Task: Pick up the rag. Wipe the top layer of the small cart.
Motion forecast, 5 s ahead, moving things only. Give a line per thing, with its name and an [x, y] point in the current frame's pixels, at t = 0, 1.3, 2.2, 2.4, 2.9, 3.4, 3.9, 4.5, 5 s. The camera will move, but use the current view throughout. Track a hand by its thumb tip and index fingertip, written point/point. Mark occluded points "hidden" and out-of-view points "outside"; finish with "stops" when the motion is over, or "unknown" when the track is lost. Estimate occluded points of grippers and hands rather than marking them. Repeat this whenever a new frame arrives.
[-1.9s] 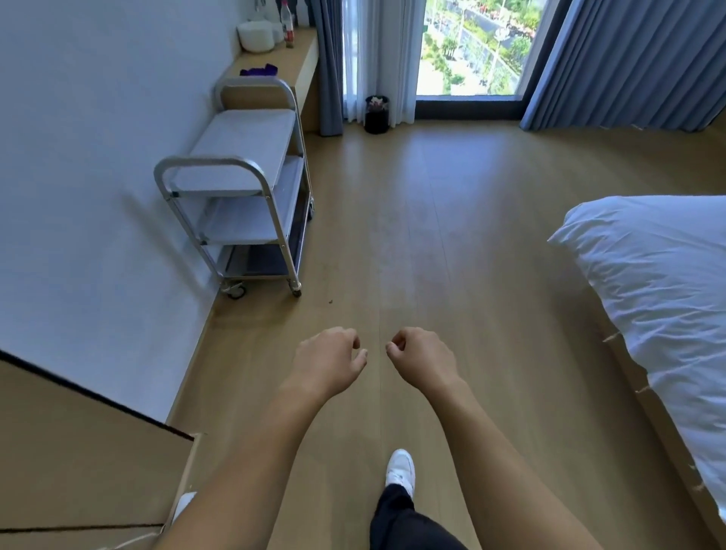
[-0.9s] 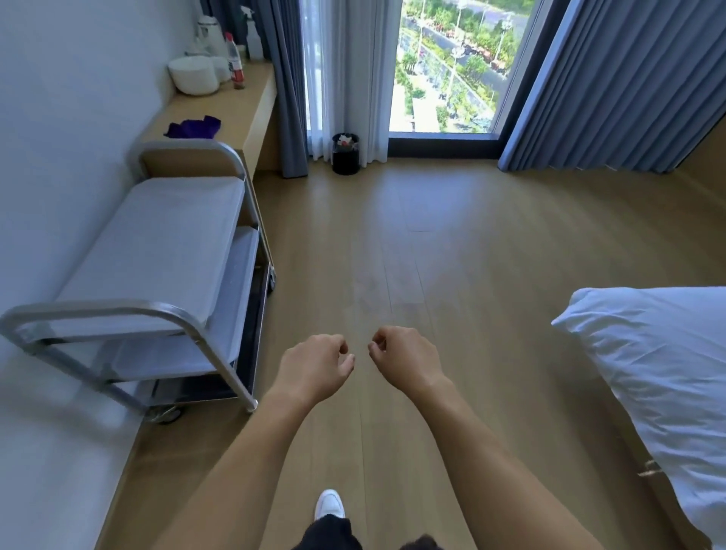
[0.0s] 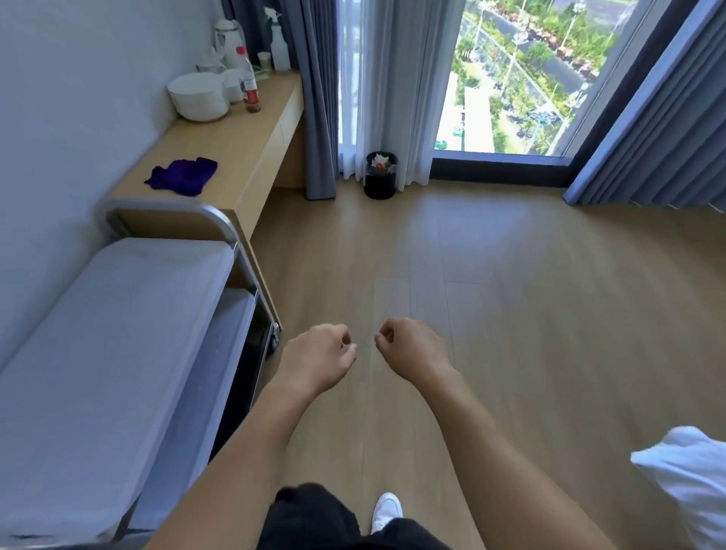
purple rag: [183, 176] [183, 176] [183, 176] [183, 176] [195, 169] [204, 141] [204, 150] [182, 171] [204, 243]
left hand: [354, 343]/[348, 343] [262, 138]/[261, 145] [169, 163]/[175, 169] [168, 169]/[171, 174] [191, 169]/[173, 168] [203, 147]/[198, 149] [200, 159]/[190, 164] [201, 180]/[196, 186] [227, 257]/[225, 266]
right hand: [380, 333]/[381, 338] [277, 128]/[281, 136] [178, 149]/[180, 154] [174, 163]/[164, 163] [204, 172]/[192, 170] [208, 140]/[193, 141] [205, 161]/[193, 158] [192, 178]/[177, 172] [217, 250]/[198, 247]

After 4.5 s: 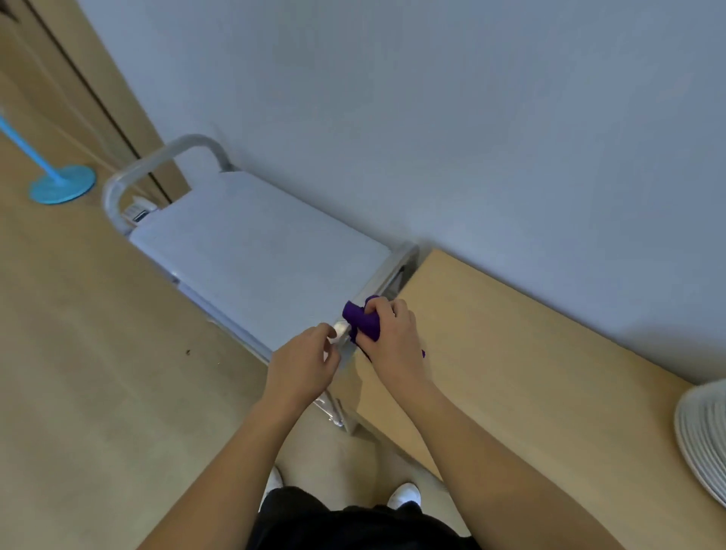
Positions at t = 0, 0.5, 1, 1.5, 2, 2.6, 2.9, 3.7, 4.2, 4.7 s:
purple rag: [372, 323] [204, 312] [162, 277] [172, 235] [197, 233] [219, 240] [170, 237] [201, 234] [208, 225] [212, 200]
left hand: [332, 343]/[333, 335] [166, 331]/[168, 328] [119, 284]/[125, 282] [134, 234]/[139, 232] [159, 236]/[168, 231] [137, 245]/[152, 231] [125, 252]/[140, 243] [126, 248]/[142, 234] [145, 242]/[159, 227] [175, 222]/[185, 208]
right hand: [356, 334]/[367, 314] [187, 324]/[192, 302] [148, 286]/[153, 267] [157, 235]/[170, 224] [181, 234]/[197, 225] [204, 242]/[217, 234] [145, 242]/[159, 231] [182, 233]/[195, 221] [192, 226]/[203, 216] [199, 207]/[201, 194]

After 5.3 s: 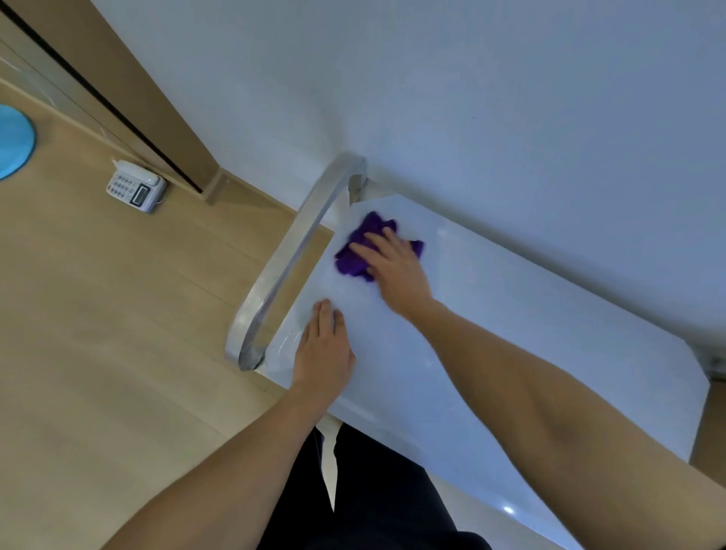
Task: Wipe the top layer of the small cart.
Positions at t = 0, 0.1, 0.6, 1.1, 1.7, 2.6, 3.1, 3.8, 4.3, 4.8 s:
purple rag: [373, 246] [438, 240] [445, 274] [432, 334] [438, 386] [504, 461] [579, 495] [624, 510] [578, 478] [515, 442]
left hand: [345, 343]/[331, 307] [350, 342]/[334, 305] [338, 352]/[334, 312] [309, 366]/[320, 329] [314, 379]/[325, 339] [377, 416]/[393, 398] [470, 473]/[488, 445] [485, 475]/[504, 451] [431, 443]/[452, 424] [366, 398]/[392, 382]
right hand: [376, 267]/[360, 242] [430, 259]/[425, 231] [435, 294]/[432, 266] [417, 349]/[422, 321] [420, 391]/[436, 365] [485, 472]/[498, 442] [562, 507]/[567, 475] [594, 503]/[610, 479] [551, 468]/[570, 446] [491, 433]/[511, 412]

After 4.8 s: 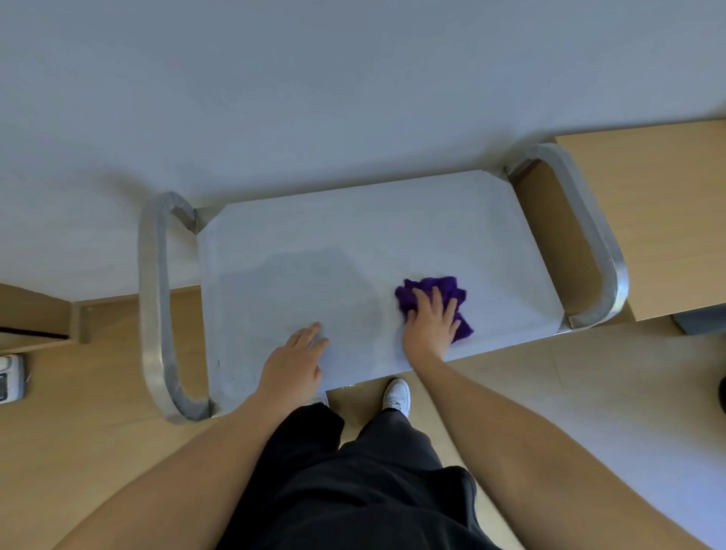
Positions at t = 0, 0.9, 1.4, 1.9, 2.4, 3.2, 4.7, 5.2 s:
purple rag: [433, 306] [404, 289] [476, 272] [504, 244] [489, 218] [424, 222] [441, 266] [429, 281]
left hand: [313, 360]/[325, 335] [294, 365]/[297, 346] [385, 315]/[388, 291] [440, 296]/[435, 273] [437, 300]/[433, 273] [430, 298]/[420, 271] [344, 324]/[348, 297] [305, 337]/[312, 307]
right hand: [415, 314]/[418, 290] [402, 306]/[394, 283] [473, 287]/[467, 268] [502, 259]/[490, 241] [486, 229]/[477, 212] [426, 240]/[405, 226] [426, 276]/[426, 254] [416, 288]/[421, 270]

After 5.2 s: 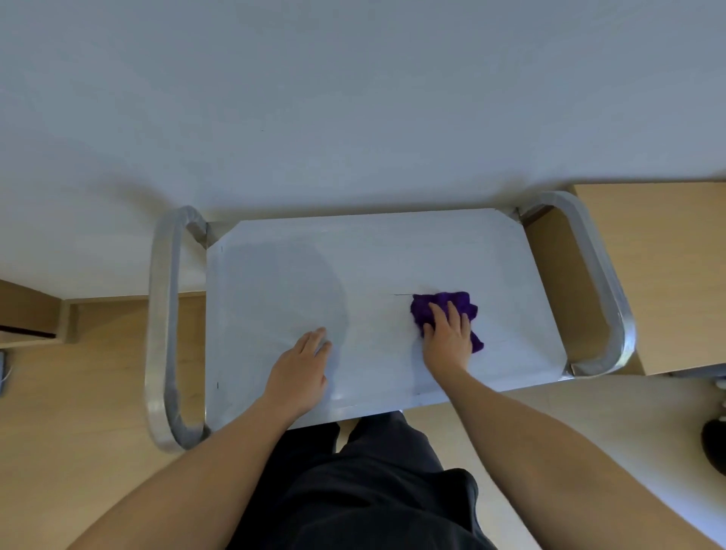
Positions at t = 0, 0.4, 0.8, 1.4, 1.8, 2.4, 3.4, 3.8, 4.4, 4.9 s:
purple rag: [446, 318] [386, 316] [375, 333] [468, 341] [468, 344] [479, 344] [461, 319] [452, 293] [434, 264] [437, 246]
left hand: [319, 368]/[327, 337] [313, 371]/[322, 339] [316, 386]/[319, 361] [418, 368]/[423, 346] [443, 345]/[430, 340] [468, 332]/[461, 329] [379, 348]/[375, 319] [350, 337]/[340, 307] [346, 330]/[332, 301] [347, 328]/[333, 299]
right hand: [432, 324]/[437, 306] [384, 330]/[379, 308] [368, 359]/[356, 333] [457, 360]/[452, 330] [492, 337]/[498, 324] [489, 328]/[486, 326] [445, 326]/[444, 300] [441, 291]/[445, 271] [416, 256]/[430, 242] [425, 237]/[438, 223]

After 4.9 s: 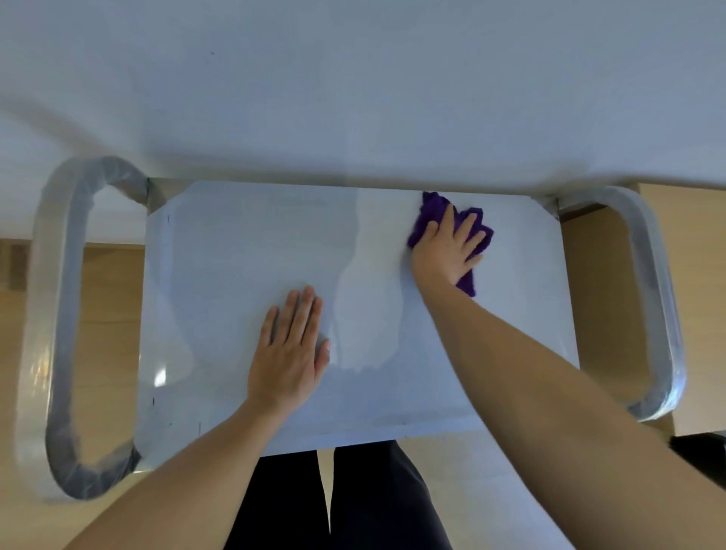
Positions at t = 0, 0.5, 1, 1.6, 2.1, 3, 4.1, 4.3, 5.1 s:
purple rag: [449, 240] [433, 226] [383, 228] [532, 258] [522, 220] [550, 265] [534, 379] [468, 334] [526, 258]
left hand: [323, 339]/[309, 299] [320, 339]/[309, 299] [320, 338]/[310, 299] [434, 330]/[431, 299] [437, 327]/[429, 298] [436, 336]/[429, 300] [383, 392]/[394, 354] [387, 382]/[396, 348] [396, 345]/[398, 318]
right hand: [435, 228]/[454, 211] [418, 222]/[425, 197] [368, 236]/[367, 211] [520, 253]/[524, 231] [509, 221]/[512, 197] [539, 262]/[545, 239] [520, 366]/[538, 349] [449, 337]/[455, 309] [509, 250]/[521, 231]

